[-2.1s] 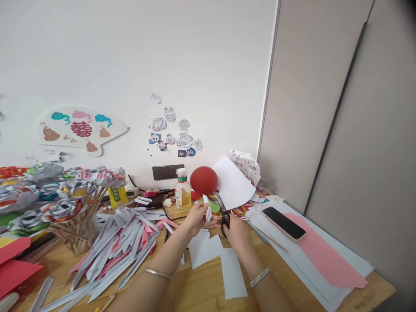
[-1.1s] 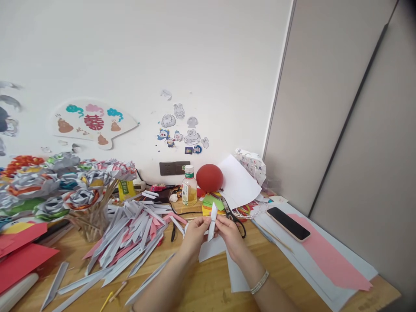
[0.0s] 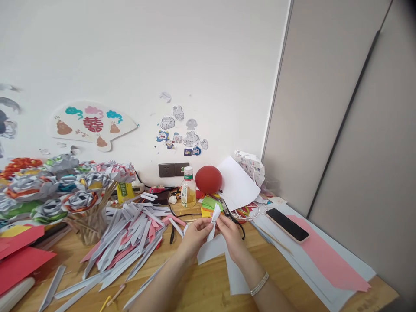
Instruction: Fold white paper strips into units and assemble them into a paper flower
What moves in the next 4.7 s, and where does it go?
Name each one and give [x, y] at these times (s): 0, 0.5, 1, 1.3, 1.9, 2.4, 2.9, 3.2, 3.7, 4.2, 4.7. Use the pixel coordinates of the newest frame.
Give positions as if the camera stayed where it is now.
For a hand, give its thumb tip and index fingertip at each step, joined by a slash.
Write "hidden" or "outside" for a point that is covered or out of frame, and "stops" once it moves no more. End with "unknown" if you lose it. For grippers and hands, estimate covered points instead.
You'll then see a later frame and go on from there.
black-handled scissors: [231, 216] [231, 216] [231, 216] [231, 216] [231, 216] [226, 214] [225, 212] [218, 210] [199, 225] [204, 226] [198, 231]
white folded paper flower bundle: [213, 222] [201, 234] [197, 239] [198, 240] [202, 240] [197, 226] [179, 222] [172, 218] [176, 228] [175, 218] [181, 229]
left hand: [216, 224]/[216, 222] [206, 239]/[198, 236] [203, 242]/[198, 236] [205, 249]/[203, 240] [204, 242]/[201, 250] [196, 228]/[197, 224] [186, 219]/[186, 221] [176, 214]/[181, 211] [184, 221]/[180, 242] [181, 217]/[180, 236] [188, 225]/[184, 233]
right hand: [217, 219]/[211, 218] [209, 236]/[206, 218] [197, 257]/[200, 235] [194, 265]/[202, 235] [203, 245]/[205, 226] [230, 226]/[233, 218] [230, 223]/[232, 217] [223, 224]/[219, 211] [206, 241]/[209, 219] [206, 243]/[209, 219] [203, 243]/[206, 220]

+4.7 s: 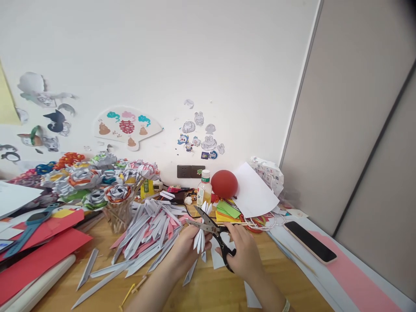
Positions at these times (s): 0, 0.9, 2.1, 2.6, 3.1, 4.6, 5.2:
black-handled scissors: [216, 233] [213, 237] [238, 225] stops
white folded paper flower bundle: [202, 229] [200, 231] [215, 232] [215, 233] [216, 233] [215, 240] [215, 248]
left hand: [208, 225]/[204, 232] [204, 225]/[203, 230] [218, 230]/[220, 232] [219, 235]/[220, 235] [221, 238]/[222, 239] [216, 257]/[215, 227] [215, 261]/[217, 232]
right hand: [220, 246]/[224, 224] [228, 252]/[221, 239] [216, 242]/[216, 233] [222, 236]/[220, 233] [225, 234]/[223, 238] [224, 250]/[214, 232] [222, 257]/[214, 230]

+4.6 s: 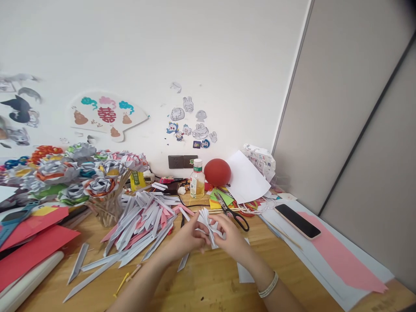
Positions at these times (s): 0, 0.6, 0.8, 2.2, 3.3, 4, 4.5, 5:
left hand: [209, 243]/[208, 214] [208, 246]/[210, 219] [202, 246]/[207, 215] [201, 233]/[205, 237] [203, 241]/[204, 241] [200, 220]/[198, 237] [202, 217]/[200, 229] [213, 236]/[210, 237]
right hand: [217, 235]/[207, 219] [215, 241]/[207, 217] [213, 241]/[209, 227] [212, 234]/[211, 237] [214, 235]/[212, 235] [228, 213]/[220, 222] [218, 217]/[216, 220] [221, 217]/[221, 218]

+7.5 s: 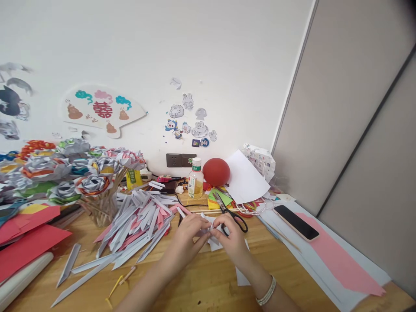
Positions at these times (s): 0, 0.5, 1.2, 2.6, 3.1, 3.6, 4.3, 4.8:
white folded paper flower bundle: [210, 227] [207, 241] [208, 239] [208, 246] stops
left hand: [209, 232]/[211, 231] [208, 223]/[204, 232] [208, 233]/[206, 233] [209, 239]/[200, 238] [208, 238]/[201, 241] [206, 238]/[201, 240] [202, 239]/[203, 243] [202, 240]/[202, 242]
right hand: [213, 228]/[215, 229] [210, 232]/[213, 233] [210, 231]/[213, 230] [208, 237]/[211, 237] [207, 235]/[211, 235] [208, 236]/[211, 236] [209, 239]/[212, 238] [209, 241]/[208, 239]

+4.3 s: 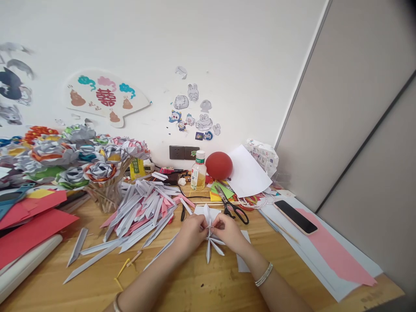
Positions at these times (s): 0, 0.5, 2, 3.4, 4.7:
white folded paper flower bundle: [209, 235] [209, 235] [211, 233] [205, 231] [203, 226]
left hand: [205, 229]/[206, 232] [204, 229]/[205, 231] [204, 233]/[209, 233] [210, 219]/[204, 222] [207, 217]/[203, 214]
right hand: [211, 229]/[214, 228] [211, 231]/[210, 228] [216, 233]/[213, 235] [210, 228]/[206, 232] [216, 226]/[212, 231]

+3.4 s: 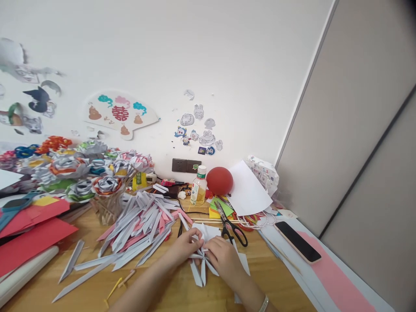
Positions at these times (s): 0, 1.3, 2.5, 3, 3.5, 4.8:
white folded paper flower bundle: [202, 252] [200, 247] [209, 234] [212, 235] [213, 238] [207, 263]
left hand: [208, 239]/[201, 242] [205, 237]/[202, 233] [207, 237]/[209, 235] [207, 241]/[213, 242] [205, 243]/[211, 248] [213, 257]/[203, 251]
right hand: [208, 249]/[203, 254] [213, 247]/[209, 252] [216, 236]/[213, 232] [219, 238]/[215, 236] [219, 241]/[214, 244] [207, 255]/[213, 252]

